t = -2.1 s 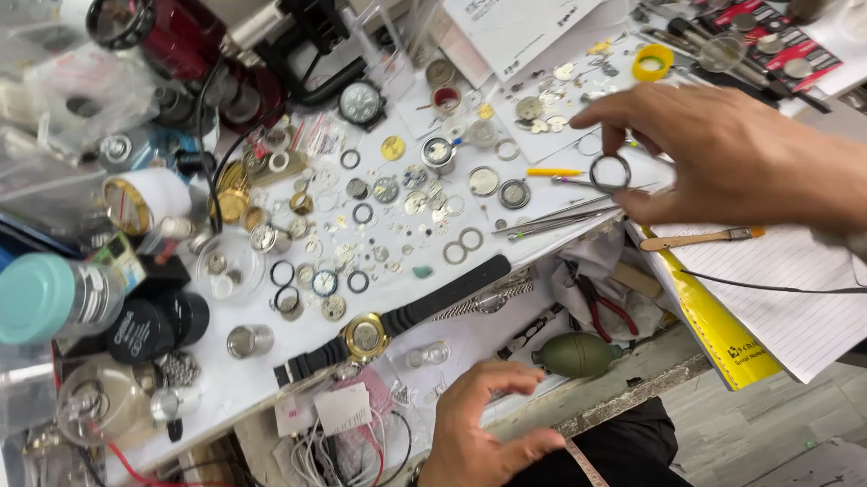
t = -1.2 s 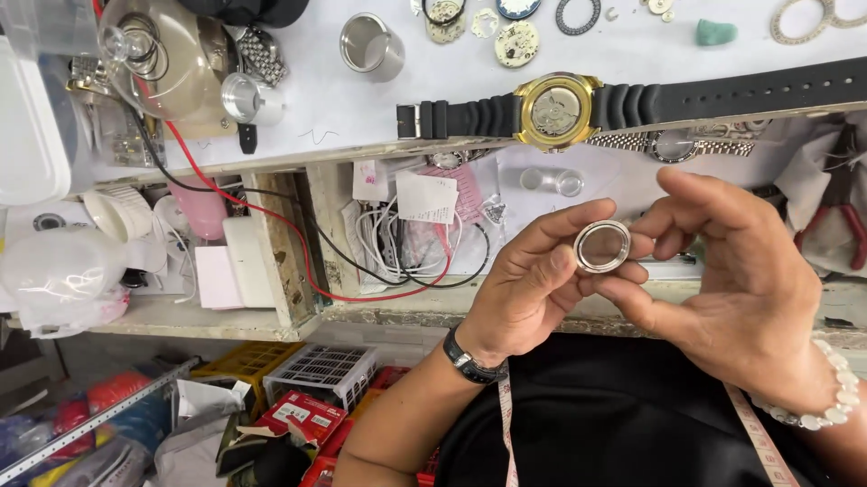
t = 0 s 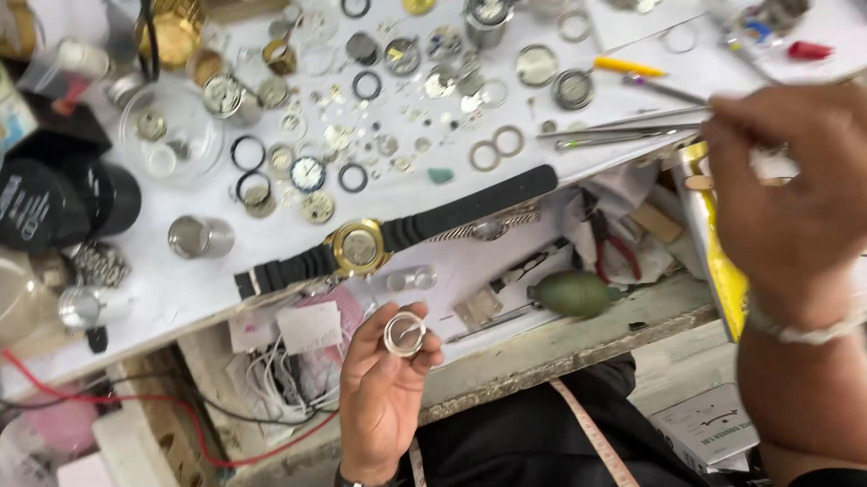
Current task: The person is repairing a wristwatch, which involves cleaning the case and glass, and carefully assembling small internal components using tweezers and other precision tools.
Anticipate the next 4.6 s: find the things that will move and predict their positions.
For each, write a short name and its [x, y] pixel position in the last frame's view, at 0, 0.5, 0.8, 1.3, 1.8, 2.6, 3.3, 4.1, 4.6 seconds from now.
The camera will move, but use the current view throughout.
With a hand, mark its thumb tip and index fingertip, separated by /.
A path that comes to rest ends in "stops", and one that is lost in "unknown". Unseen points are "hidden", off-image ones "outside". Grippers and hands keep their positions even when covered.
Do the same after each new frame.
silver watch case back ring: [404, 334] [422, 322] [418, 333] [406, 327] [407, 327] [418, 331] [412, 327] [401, 326] [405, 333]
thin black rubber gasket: hidden hidden hidden hidden hidden hidden hidden [440, 316] [459, 302]
steel tweezers: [650, 120] [601, 213] [573, 266] [528, 352] [528, 363] [536, 383] [533, 399] [561, 299] [563, 290]
left hand: [396, 355]/[395, 310] [402, 339]/[402, 277] [396, 351]/[404, 291] [380, 346]/[400, 295] [388, 345]/[401, 296] [404, 357]/[404, 304] [397, 349]/[400, 301] [384, 350]/[390, 301] [388, 355]/[394, 308]

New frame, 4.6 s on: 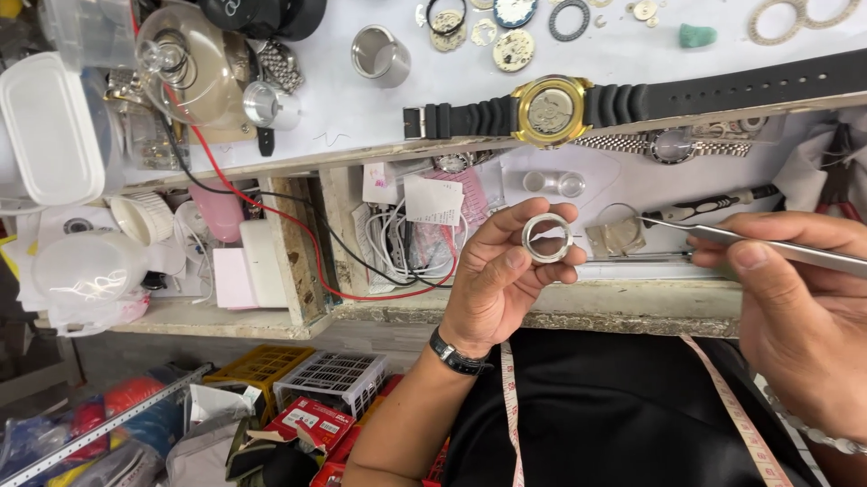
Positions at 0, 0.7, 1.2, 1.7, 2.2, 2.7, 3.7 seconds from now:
silver watch case back ring: [547, 238] [536, 236] [528, 229] [353, 128] [353, 108] stops
thin black rubber gasket: [618, 225] [625, 225] [622, 226] [621, 223] [675, 202] [808, 156] outside
steel tweezers: [772, 249] [760, 247] [755, 246] [753, 241] [804, 232] outside outside
left hand: [526, 253]/[544, 208] [512, 250]/[530, 213] [509, 246]/[516, 208] [360, 148]/[323, 135] [399, 191]/[374, 173] [467, 246]/[488, 241] [525, 272]/[530, 269]
right hand: [744, 237]/[744, 225] [750, 242]/[750, 228] [742, 242]/[743, 232] [736, 235]/[733, 226] [803, 239]/[804, 228] unknown

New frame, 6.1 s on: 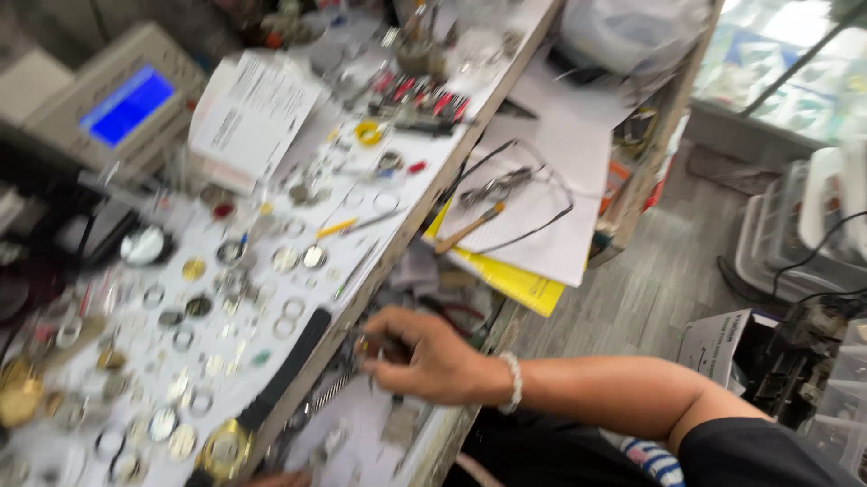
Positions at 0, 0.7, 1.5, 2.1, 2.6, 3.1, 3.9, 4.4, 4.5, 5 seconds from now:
steel tweezers: hidden [342, 428] [327, 413] [334, 404] [335, 406] [339, 411] [337, 416] [341, 409] [336, 421] [321, 436]
small screwdriver with yellow band: hidden [335, 438] [329, 430] [333, 423] [334, 426] [333, 432] [331, 436] [330, 432] [325, 443] [313, 461]
left hand: [310, 457]/[300, 458] outside outside outside outside outside outside outside outside outside
right hand: [368, 357]/[370, 339] [331, 443]/[326, 435] [325, 432]/[323, 427] [327, 425]/[330, 421] [327, 426]/[333, 422] [328, 430]/[330, 427] [328, 435]/[327, 432] [325, 430]/[325, 424] [318, 443]/[320, 439] [306, 463]/[306, 458]

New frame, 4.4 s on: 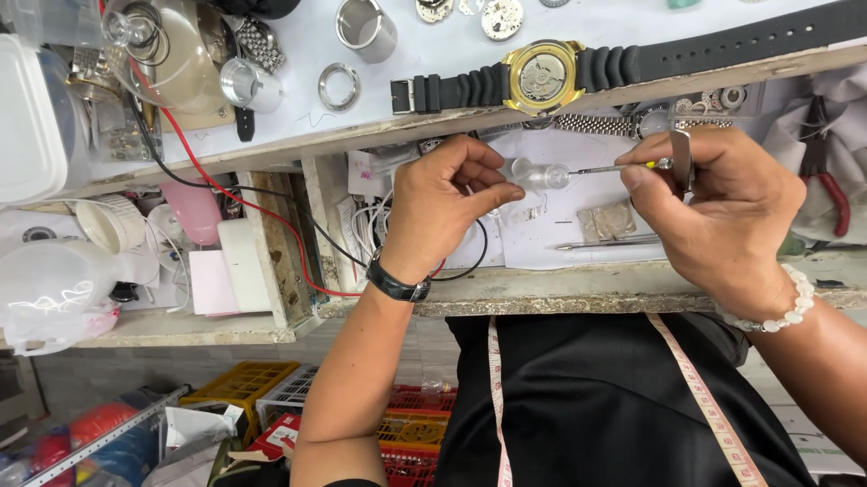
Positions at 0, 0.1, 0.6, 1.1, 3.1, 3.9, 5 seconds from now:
steel tweezers: [681, 162] [667, 170] [633, 166] [673, 148] outside outside outside
small clear plastic bag: [522, 200] [524, 202] [537, 190] [546, 192] [581, 223] [502, 195] [619, 185]
small screwdriver with yellow band: [626, 168] [614, 174] [586, 176] [620, 173] outside outside hidden
left hand: [523, 194]/[500, 172] [529, 196]/[507, 170] [534, 185]/[540, 175] [555, 206]/[553, 182] [568, 224]/[565, 199] [504, 200]/[494, 172] [605, 196]/[602, 151]
right hand: [631, 161]/[643, 157] [619, 168]/[625, 166] [587, 173]/[592, 167] [608, 171]/[618, 173] outside outside outside

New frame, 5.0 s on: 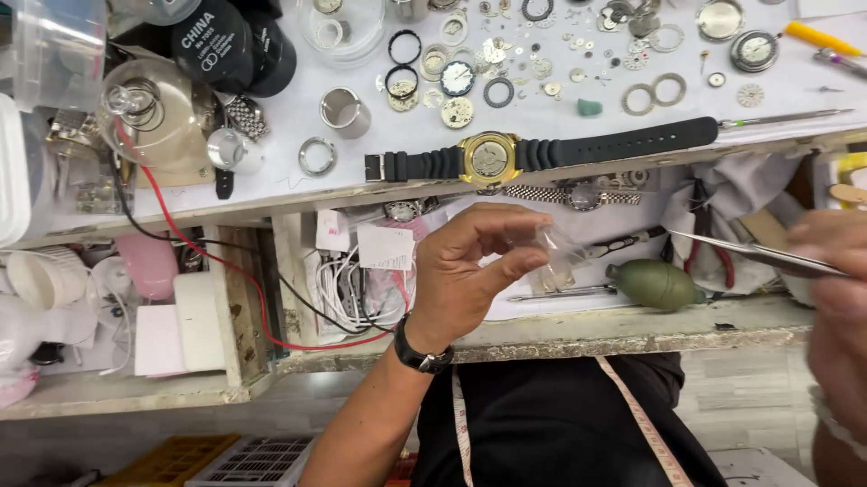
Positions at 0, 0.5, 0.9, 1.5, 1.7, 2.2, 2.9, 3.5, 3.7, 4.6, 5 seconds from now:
thin black rubber gasket: outside outside [503, 234] [529, 251] [538, 257] [529, 266] [523, 264] hidden hidden hidden hidden
steel tweezers: [772, 256] [669, 265] [572, 200] [608, 251] [623, 272] [612, 293] [620, 259] [600, 229] [597, 231] [611, 219] [610, 234]
small clear plastic bag: [551, 250] [426, 241] [404, 260] [424, 275] [443, 280] [454, 284] [477, 279] [503, 256] [517, 259] [507, 258] [496, 248]
left hand: [541, 259]/[537, 224] [418, 249]/[406, 223] [392, 272]/[383, 250] [425, 288]/[415, 259] [446, 300]/[434, 267] [457, 299]/[443, 267] [482, 290]/[471, 241] [514, 281]/[511, 240] [522, 277]/[516, 262] [518, 259]/[509, 260] [513, 250]/[501, 234]
right hand: [841, 277]/[801, 259] [619, 262]/[620, 243] [538, 204]/[543, 226] unknown

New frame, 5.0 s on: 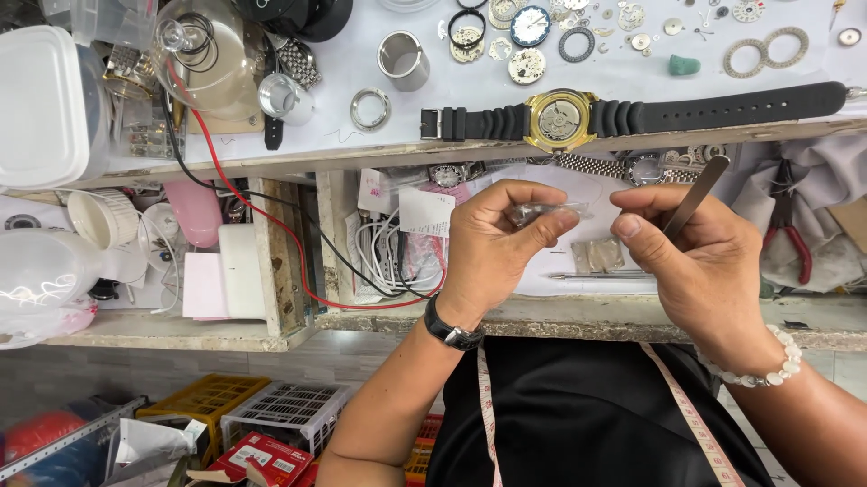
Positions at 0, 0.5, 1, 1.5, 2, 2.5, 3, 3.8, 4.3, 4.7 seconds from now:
thin black rubber gasket: hidden hidden hidden hidden hidden hidden hidden [638, 210] [631, 236] [625, 235]
steel tweezers: [687, 206] [679, 215] [665, 219] [669, 209] [724, 197] [733, 244] [734, 247] [806, 192] [707, 228] [728, 226]
small clear plastic bag: [553, 214] [576, 223] [581, 226] [566, 227] [557, 220] [575, 228] [577, 234] hidden hidden hidden
left hand: [573, 217]/[560, 200] [567, 218]/[573, 226] [573, 235]/[577, 224] [596, 247]/[589, 210] [553, 210]/[555, 246] [567, 246]/[575, 206] [574, 252]/[585, 212] [500, 287]/[510, 250] [396, 153]/[333, 83] [387, 137]/[363, 108]
right hand: [620, 218]/[621, 200] [614, 226]/[611, 208] [602, 218]/[603, 207] [599, 216]/[613, 199] [676, 201]/[648, 198] [753, 260]/[759, 232] [693, 254]/[695, 235] [785, 195]/[772, 191] [742, 225]/[736, 225] [751, 232]/[739, 218]

